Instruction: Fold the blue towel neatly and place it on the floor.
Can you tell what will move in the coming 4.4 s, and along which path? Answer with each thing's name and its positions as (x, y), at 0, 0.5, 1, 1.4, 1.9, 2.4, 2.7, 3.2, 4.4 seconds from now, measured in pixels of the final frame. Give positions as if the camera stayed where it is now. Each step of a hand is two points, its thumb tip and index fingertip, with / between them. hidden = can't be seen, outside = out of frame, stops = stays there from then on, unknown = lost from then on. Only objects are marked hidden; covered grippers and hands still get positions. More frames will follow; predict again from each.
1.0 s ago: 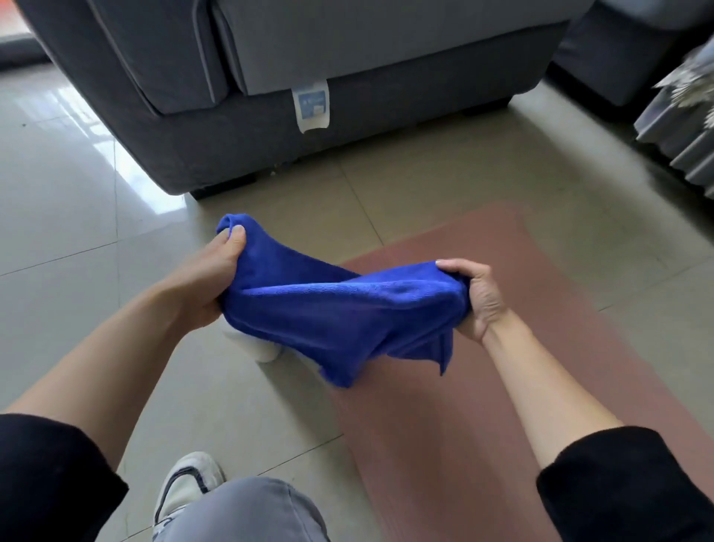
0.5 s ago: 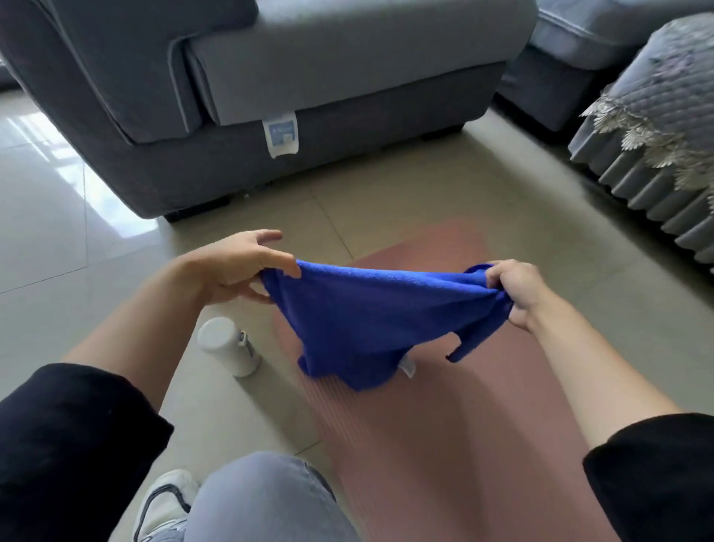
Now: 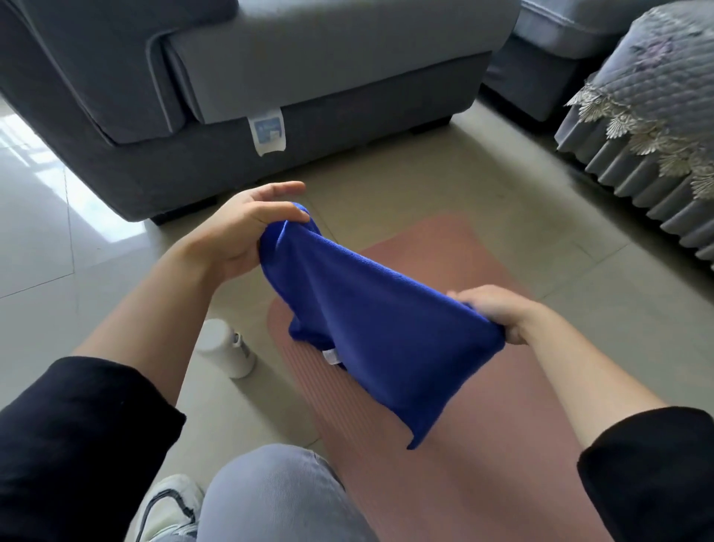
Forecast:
blue towel: (385, 326) (380, 272) (384, 299) (372, 271) (398, 257) (399, 377) (394, 366) (389, 367) (296, 368)
left hand: (307, 219)/(314, 187) (275, 214)/(286, 181) (265, 240)/(295, 210) (268, 187)/(275, 176) (286, 271)/(283, 262) (308, 408)/(307, 403) (320, 336)/(311, 330) (326, 397)/(316, 403) (252, 342)/(269, 367)
right hand: (447, 306)/(449, 317) (505, 270)/(504, 251) (497, 278)/(487, 279) (509, 227)/(505, 209) (522, 245)/(517, 239) (518, 392)/(514, 384) (494, 321)/(497, 323) (463, 385)/(477, 390) (333, 371)/(320, 353)

